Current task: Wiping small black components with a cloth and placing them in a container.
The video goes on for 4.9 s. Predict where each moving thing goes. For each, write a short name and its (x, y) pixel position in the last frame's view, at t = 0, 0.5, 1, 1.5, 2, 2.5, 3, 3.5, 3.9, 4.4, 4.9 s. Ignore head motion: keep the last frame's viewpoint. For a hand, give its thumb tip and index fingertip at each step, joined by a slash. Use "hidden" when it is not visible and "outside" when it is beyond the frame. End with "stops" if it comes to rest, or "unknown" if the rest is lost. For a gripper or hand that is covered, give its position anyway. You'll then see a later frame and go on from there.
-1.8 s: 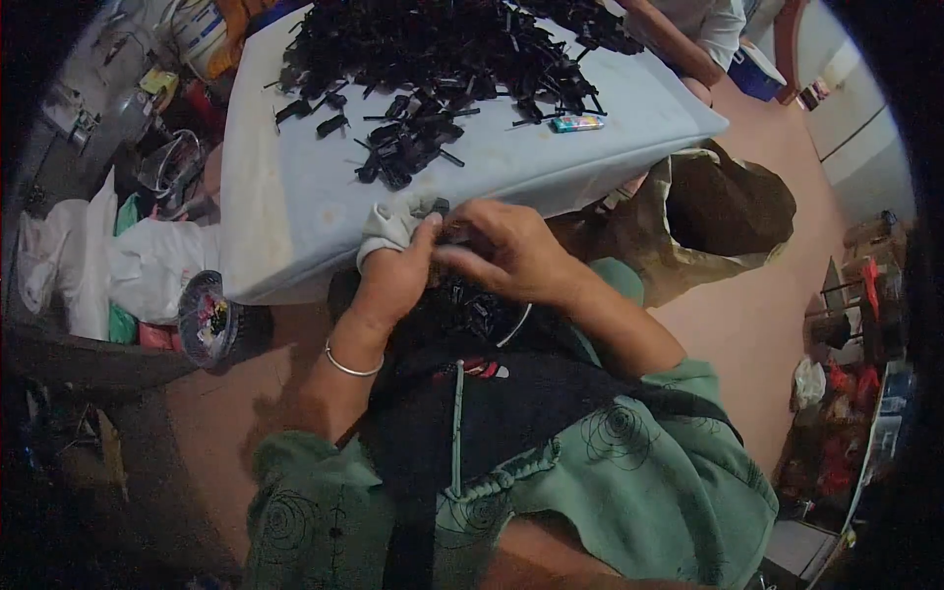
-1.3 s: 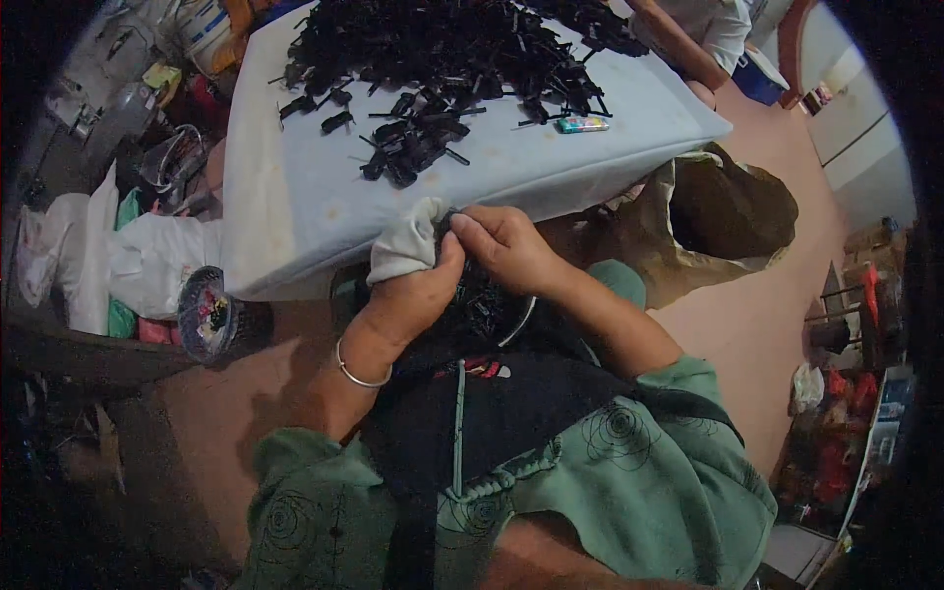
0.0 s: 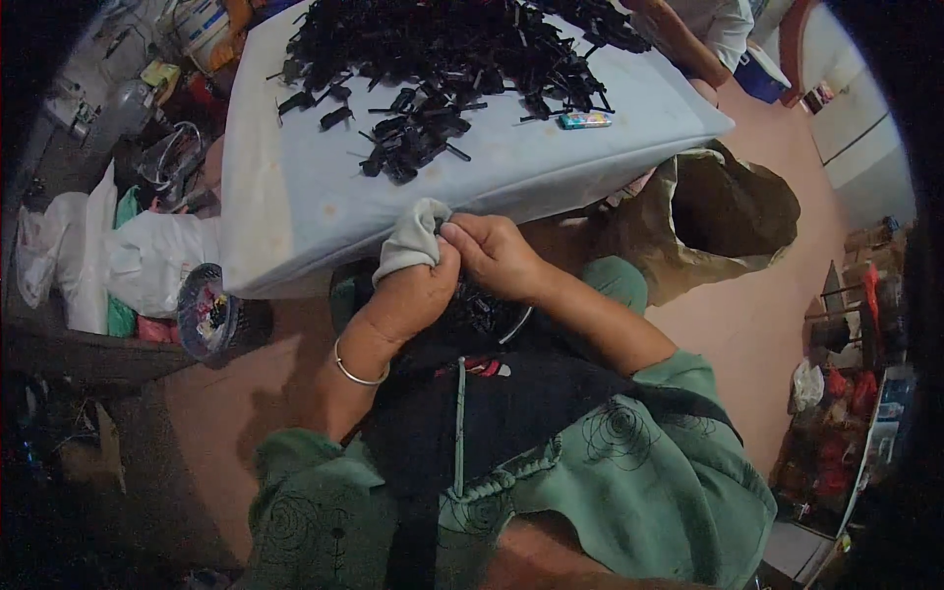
white cloth: (410, 239) (376, 245) (384, 210) (403, 232) (398, 238) (404, 241) (393, 225) (405, 231) (411, 243) (406, 231) (418, 215)
small black plastic component: hidden (416, 162) (446, 149) (444, 221) (439, 224) (441, 224) (421, 215) (434, 222) (439, 229) hidden hidden
left hand: (441, 238)/(442, 211) (417, 244)/(416, 230) (396, 193)/(407, 182) (434, 233)/(439, 220) (444, 239)/(446, 223) (450, 231)/(440, 208) (426, 222)/(428, 203) (442, 231)/(450, 212) (442, 240)/(443, 211) (446, 228)/(445, 207) (422, 194)/(441, 186)
right hand: (444, 231)/(449, 242) (407, 183)/(431, 173) (468, 140)/(458, 158) (448, 220)/(453, 226) (447, 211)/(462, 225) (446, 218)/(451, 235) (467, 231)/(464, 220) (457, 232)/(466, 240) (449, 228)/(452, 245) (441, 145)/(458, 134) (470, 133)/(470, 148)

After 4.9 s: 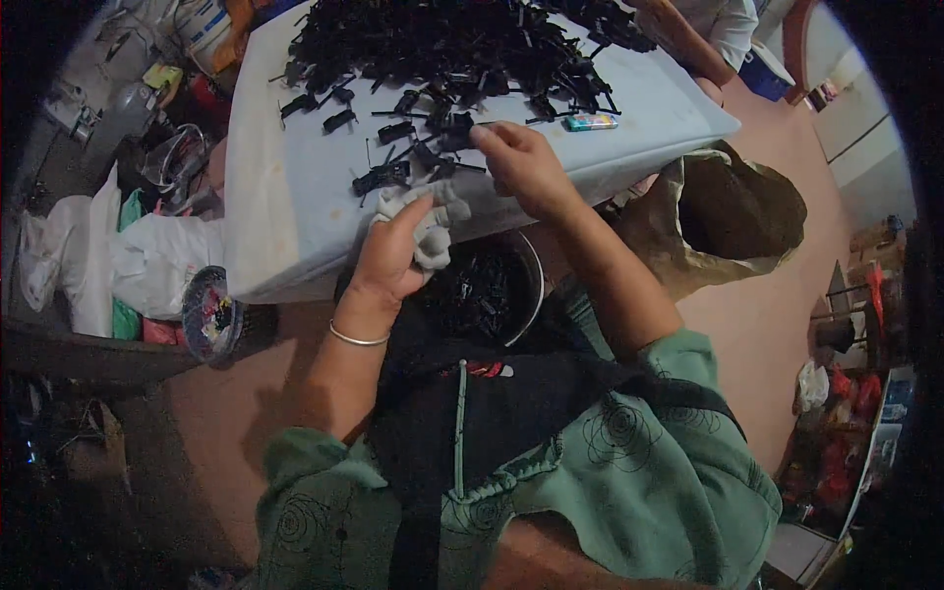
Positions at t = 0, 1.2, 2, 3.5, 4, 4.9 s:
white cloth: (423, 218) (409, 243) (417, 238) (402, 225) (407, 236) (397, 229)
small black plastic component: (457, 137) (451, 221) (449, 225) hidden hidden hidden
small black plastic component: hidden (440, 177) (440, 177) (450, 207) (454, 224) (425, 212)
left hand: (427, 197)/(445, 189) (454, 231)/(446, 203) (447, 236)/(453, 218) (446, 217)/(443, 199) (458, 239)/(455, 216) (433, 222)/(433, 204)
right hand: (475, 135)/(475, 150) (456, 222)/(472, 233) (467, 231)/(474, 223) (453, 245)/(474, 239) (472, 221)/(484, 224) (477, 247)/(473, 238)

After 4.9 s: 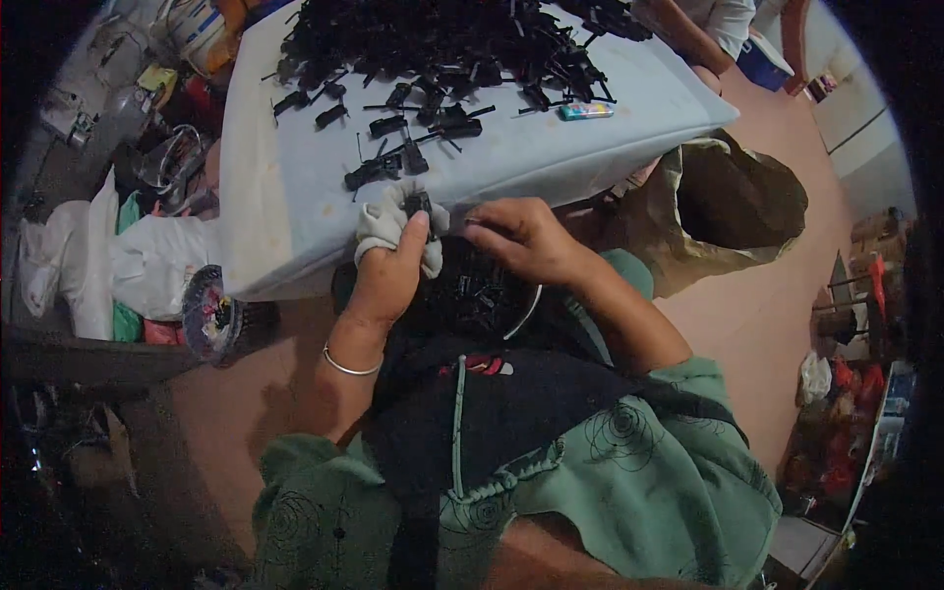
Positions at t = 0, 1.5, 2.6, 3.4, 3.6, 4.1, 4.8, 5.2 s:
white cloth: (389, 223) (394, 215) (405, 213) (403, 224) (399, 223) (402, 222) (415, 226) (410, 230)
small black plastic component: hidden (490, 139) (456, 198) (452, 211) (456, 205) (444, 206) (448, 223) (439, 222)
left hand: (425, 215)/(426, 196) (439, 203)/(438, 187) (457, 218)/(447, 181) (459, 227)/(453, 196) (456, 226)/(451, 196) (452, 218)/(445, 187) (460, 236)/(462, 203) (448, 238)/(456, 209)
right hand: (470, 239)/(467, 230) (489, 173)/(496, 165) (464, 202)/(477, 208) (465, 210)/(486, 217) (466, 212)/(480, 224) (465, 210)/(467, 230) (462, 227)/(475, 237) (466, 228)/(473, 238)

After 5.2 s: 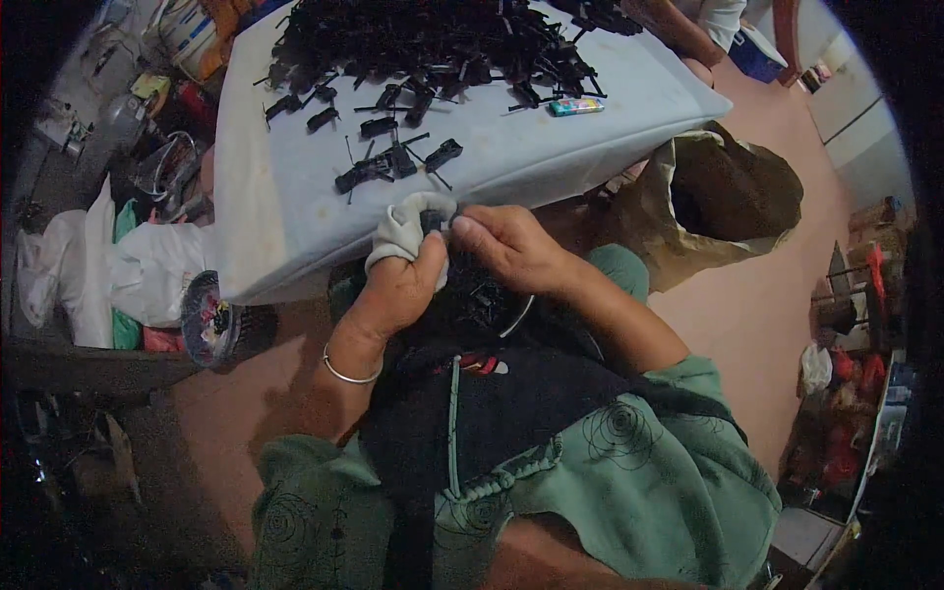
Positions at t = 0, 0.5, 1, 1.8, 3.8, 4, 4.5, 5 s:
white cloth: (401, 230) (411, 244) (384, 205) (399, 226) (402, 240) (389, 241) (380, 249) (385, 256)
small black plastic component: (443, 153) (443, 153) (446, 171) (446, 214) (431, 228) (428, 227) (416, 238) (423, 235)
left hand: (440, 237)/(447, 208) (442, 244)/(445, 215) (428, 193)/(424, 171) (447, 227)/(448, 201) (433, 241)/(436, 214) (433, 245)/(429, 212) (431, 247)/(413, 211) (436, 240)/(420, 209)
right hand: (458, 227)/(465, 237) (447, 230)/(458, 251) (475, 225)/(476, 212) (457, 220)/(469, 235) (442, 232)/(453, 244) (447, 219)/(458, 228) (432, 232)/(422, 216) (443, 223)/(430, 215)

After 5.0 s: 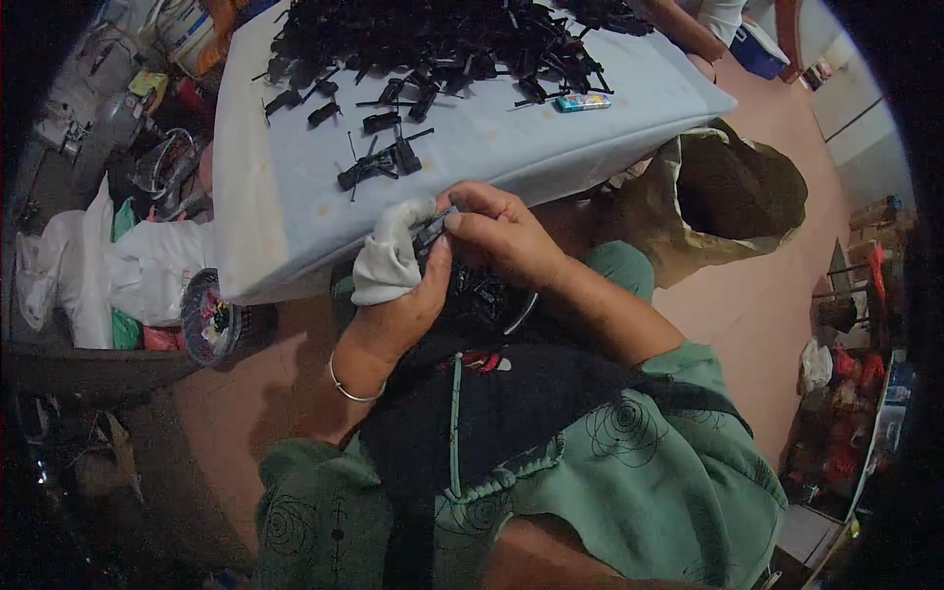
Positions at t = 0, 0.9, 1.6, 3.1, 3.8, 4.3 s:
white cloth: (389, 255) (380, 246) (409, 262) (396, 235) (405, 240) (390, 234)
small black plastic component: (406, 158) (406, 158) (406, 158) (438, 220) (441, 225) (421, 212)
left hand: (442, 239)/(425, 207) (427, 234)/(423, 206) (455, 272)/(449, 232) (446, 230)/(440, 205) (449, 228)/(437, 200) (428, 226)/(427, 203)
right hand: (450, 222)/(435, 213) (447, 235)/(454, 248) (436, 177)/(458, 172) (457, 215)/(471, 218) (459, 221)/(461, 237) (469, 251)/(465, 249)

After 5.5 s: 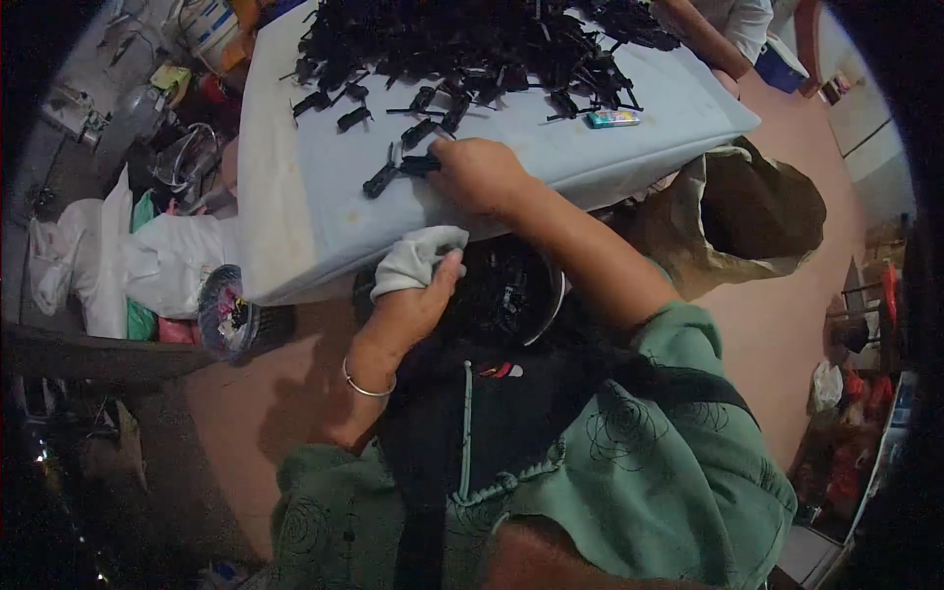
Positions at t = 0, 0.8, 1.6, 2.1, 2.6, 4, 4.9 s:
white cloth: (415, 258) (411, 241) (401, 240) (425, 249) (421, 257) (405, 254) (399, 242)
small black plastic component: (419, 165) (464, 220) (439, 217) (461, 241) (454, 251) hidden hidden
small black plastic component: (379, 181) (379, 181) (379, 181) (379, 181) (379, 181) (453, 225) (424, 219)
left hand: (459, 256)/(461, 240) (452, 231)/(452, 212) (450, 231)/(446, 216) (463, 255)/(468, 224) (453, 262)/(453, 229) (457, 246)/(456, 224) (433, 224)/(432, 204)
right hand: (435, 176)/(442, 152) (462, 249)/(482, 239) (475, 240)/(477, 241) (473, 242)/(483, 241) (458, 244)/(471, 253) (465, 224)/(484, 228) (478, 260)/(483, 247)

